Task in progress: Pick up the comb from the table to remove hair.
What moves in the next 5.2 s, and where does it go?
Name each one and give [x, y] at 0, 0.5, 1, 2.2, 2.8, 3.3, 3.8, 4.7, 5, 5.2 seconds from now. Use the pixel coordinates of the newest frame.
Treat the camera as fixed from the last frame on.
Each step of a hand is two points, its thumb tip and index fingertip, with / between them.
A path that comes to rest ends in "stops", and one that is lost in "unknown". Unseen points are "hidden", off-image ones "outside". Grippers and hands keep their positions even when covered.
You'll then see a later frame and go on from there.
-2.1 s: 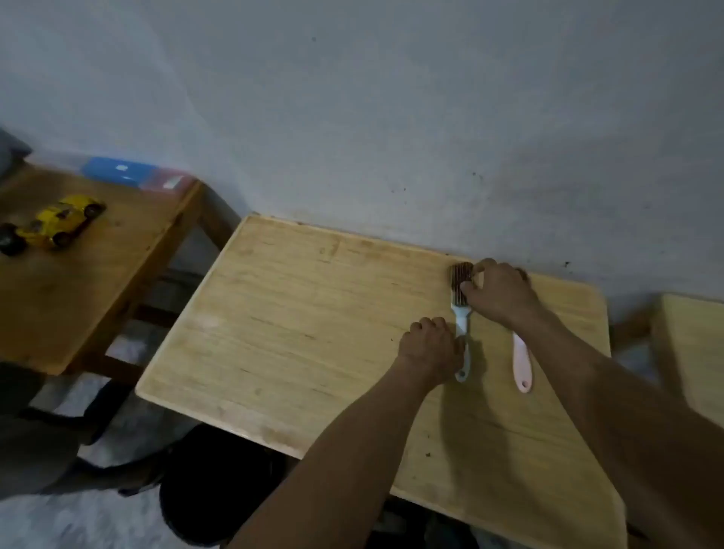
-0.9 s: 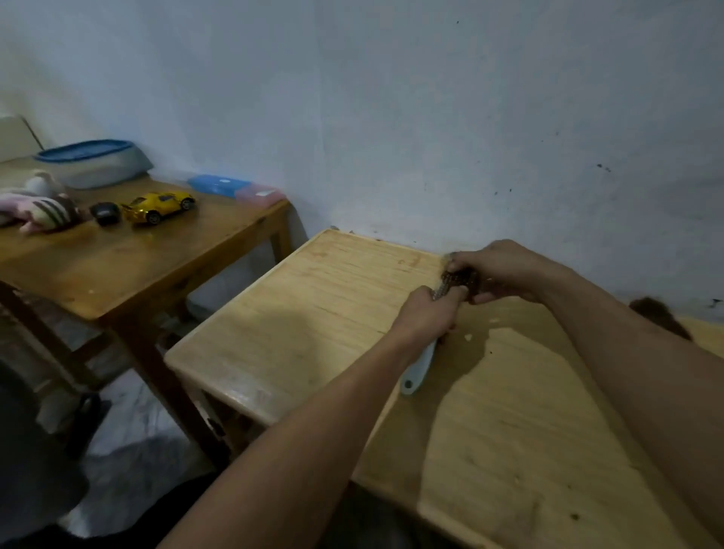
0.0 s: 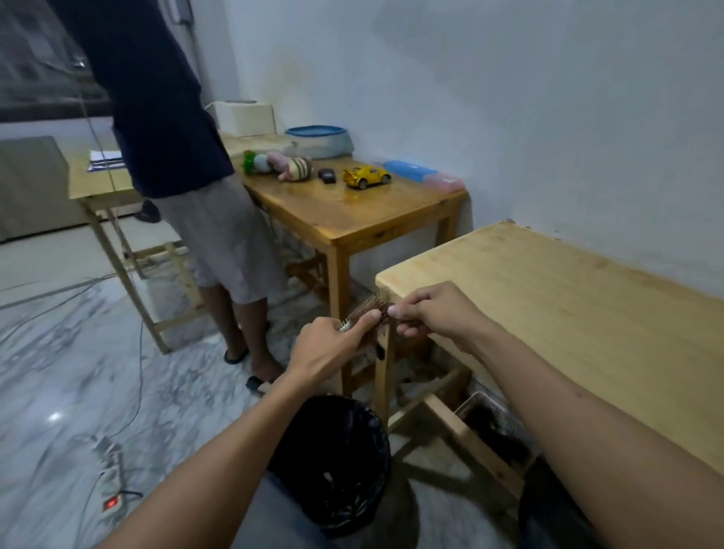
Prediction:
light blue hairbrush: [346, 323] [278, 398] [280, 408] [291, 378] [287, 379] [284, 373] [265, 373] [268, 369] [267, 362] [278, 363]
clump of brown hair: [373, 308] [314, 377] [306, 388] [322, 370] [326, 382] [325, 374] [328, 374] [313, 371] stops
left hand: [379, 308]/[347, 356] [301, 378]/[270, 419] [304, 390]/[280, 422] [313, 362]/[290, 397] [294, 361]/[276, 405] [286, 366]/[279, 396] [263, 363]/[261, 396] [265, 367]/[273, 380] [266, 361]/[277, 373] [292, 360]/[286, 375]
right hand: [391, 311]/[394, 317] [341, 361]/[340, 366] [313, 372]/[317, 383] [326, 359]/[329, 367] [338, 349]/[342, 356] [341, 364]/[342, 375] [365, 361]/[364, 369] [326, 371]/[328, 385] [330, 383]/[329, 386] [320, 354]/[325, 349]

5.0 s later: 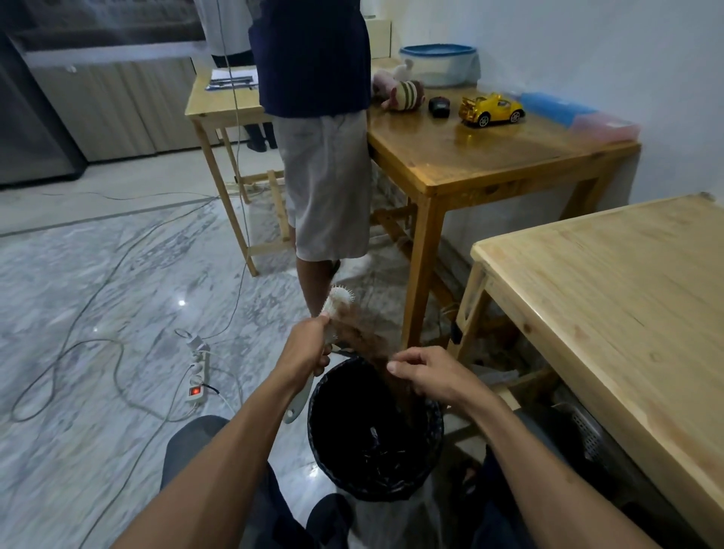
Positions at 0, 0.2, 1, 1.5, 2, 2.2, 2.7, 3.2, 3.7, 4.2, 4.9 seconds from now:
light blue hairbrush: [326, 317] [336, 322] [352, 326] [333, 319] [321, 297] [338, 313] [318, 319] [343, 333] [347, 337] [319, 329] [348, 331]
clump of brown hair: [368, 345] [373, 347] [379, 357] [378, 371] [364, 374] [363, 371] [384, 391] [387, 385] [387, 386] [393, 404] hidden
left hand: [325, 316]/[335, 330] [352, 323]/[344, 337] [368, 326]/[350, 335] [348, 315]/[332, 326] [330, 288]/[333, 308] [343, 313]/[339, 328] [317, 331]/[322, 323] [338, 339]/[345, 332] [340, 346]/[346, 343] [315, 336]/[318, 332] [343, 341]/[345, 336]
right hand: [389, 360]/[387, 361] [383, 325]/[391, 318] [386, 325]/[389, 325] [399, 351]/[395, 349] [392, 354]/[392, 358] [386, 350]/[385, 340] [389, 354]/[389, 366] [381, 360]/[382, 354] [382, 323]/[384, 341] [388, 343]/[383, 351] [363, 320]/[364, 333]

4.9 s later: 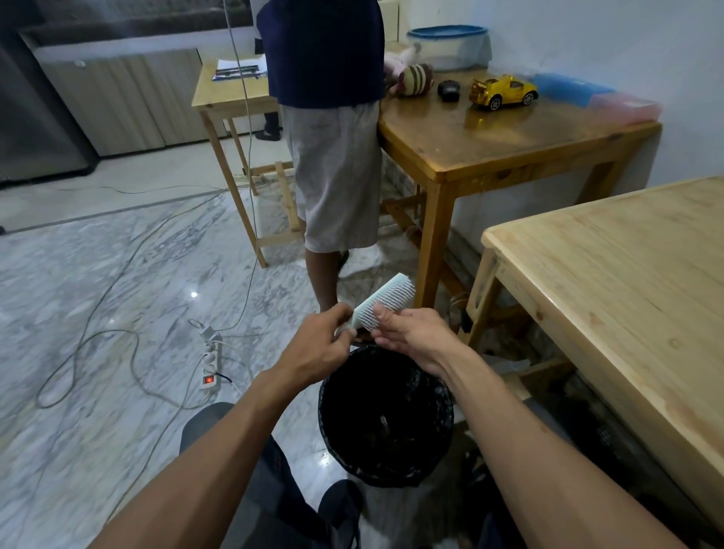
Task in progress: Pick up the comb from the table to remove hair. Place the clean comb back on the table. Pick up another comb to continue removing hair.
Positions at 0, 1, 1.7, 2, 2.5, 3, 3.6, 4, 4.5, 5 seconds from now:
light blue hairbrush: [356, 319] [354, 307] [603, 230] outside outside outside outside stops
pink hairbrush: hidden hidden hidden hidden hidden hidden hidden hidden outside [461, 295]
clump of brown hair: hidden hidden hidden hidden hidden hidden hidden hidden outside [512, 297]
left hand: [352, 329]/[354, 325] [358, 320]/[359, 303] [593, 249]/[572, 241] outside outside outside unknown
right hand: [372, 308]/[373, 322] [393, 274]/[395, 269] [698, 182]/[686, 192] outside outside outside unknown

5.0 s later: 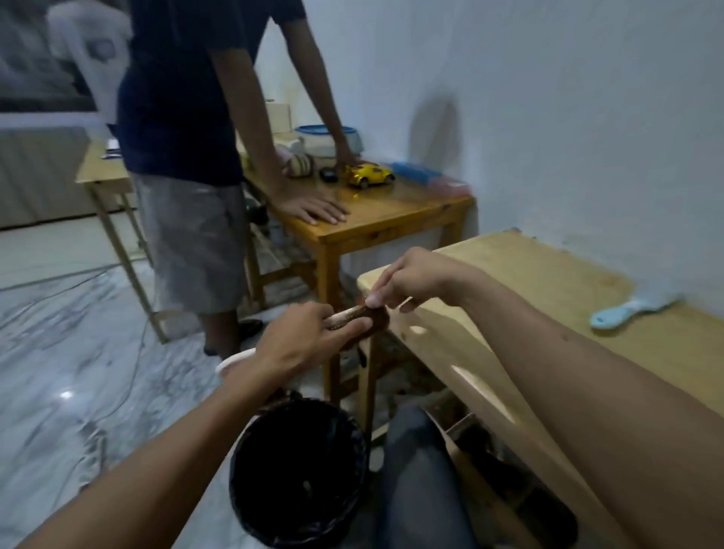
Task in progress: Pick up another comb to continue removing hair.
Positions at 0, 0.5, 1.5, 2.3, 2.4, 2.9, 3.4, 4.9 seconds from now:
pink hairbrush: [330, 323] [247, 408] [243, 431] [251, 428] [250, 431] [237, 430] [243, 441] [239, 434]
clump of brown hair: [368, 319] [281, 392] [276, 405] [282, 403] [284, 405] [272, 405] [274, 410] [283, 418]
left hand: [371, 315]/[333, 339] [282, 396]/[246, 425] [264, 421]/[255, 440] [272, 416]/[260, 438] [272, 420]/[259, 444] [257, 420]/[247, 444] [259, 430]/[252, 454] [257, 427]/[238, 446]
right hand: [371, 302]/[372, 300] [294, 364]/[311, 370] [316, 373]/[317, 392] [310, 377]/[313, 387] [317, 377]/[321, 388] [312, 367]/[310, 384] [303, 395]/[305, 402] [290, 375]/[298, 372]

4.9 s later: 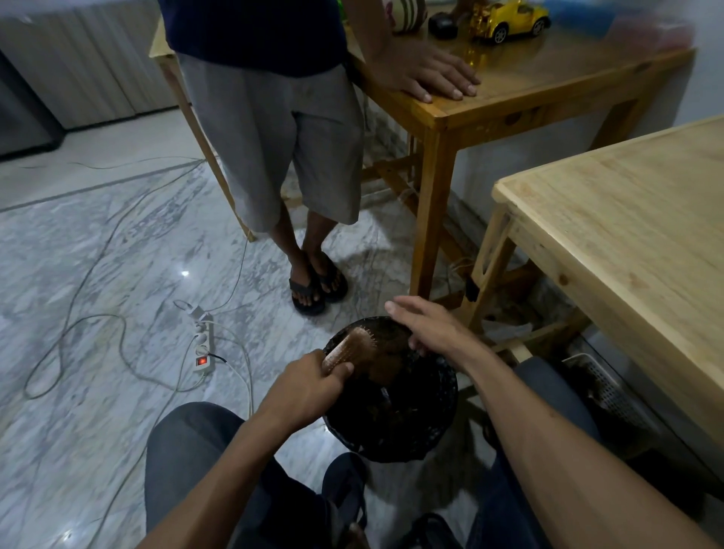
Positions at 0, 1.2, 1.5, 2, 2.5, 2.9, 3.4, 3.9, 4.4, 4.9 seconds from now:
pink hairbrush: [329, 364] [322, 354] [314, 364] [320, 345] [308, 352] [289, 360] [323, 346] [315, 347] [343, 351] [335, 345]
clump of brown hair: [377, 353] [378, 356] [389, 350] [359, 355] [385, 348] [369, 361] [361, 342] [373, 341] [380, 352] [383, 348]
left hand: [348, 358]/[328, 377] [347, 345]/[329, 366] [335, 357]/[319, 382] [343, 336]/[329, 361] [325, 346]/[307, 370] [321, 354]/[302, 364] [328, 347]/[329, 357] [322, 347]/[319, 357] [349, 352]/[346, 360] [339, 346]/[339, 350]
right hand: [385, 304]/[392, 298] [382, 329]/[383, 335] [422, 318]/[421, 328] [358, 340]/[361, 340] [409, 321]/[416, 326] [403, 339]/[398, 338] [372, 337]/[376, 343] [399, 345]/[391, 342] [375, 315]/[379, 319] [383, 314]/[405, 291]

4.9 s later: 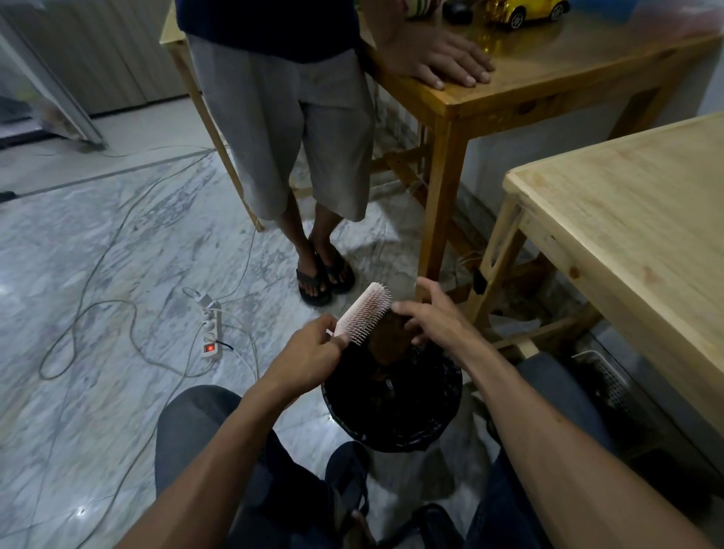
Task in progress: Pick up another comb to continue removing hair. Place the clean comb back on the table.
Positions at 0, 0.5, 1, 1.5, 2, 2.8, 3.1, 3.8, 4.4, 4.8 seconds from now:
pink hairbrush: [340, 334] [334, 328] [350, 319] [328, 316] [351, 314] [321, 319] [331, 320] [389, 251] [710, 167] outside
clump of brown hair: [388, 338] [390, 349] [383, 348] [381, 360] [381, 358] [392, 387] [393, 401] [393, 401] hidden hidden
left hand: [344, 335]/[344, 339] [331, 329]/[328, 330] [349, 322]/[341, 322] [331, 316]/[329, 316] [348, 319]/[346, 318] [314, 326]/[322, 323] [322, 334]/[333, 330] [395, 260]/[389, 251] outside/[694, 197] outside
right hand: [389, 305]/[412, 282] [394, 310]/[393, 322] [370, 295]/[374, 311] [398, 316]/[395, 323] [377, 286]/[376, 290] [404, 350]/[387, 322] [389, 300]/[397, 320] [438, 198]/[435, 204] outside outside

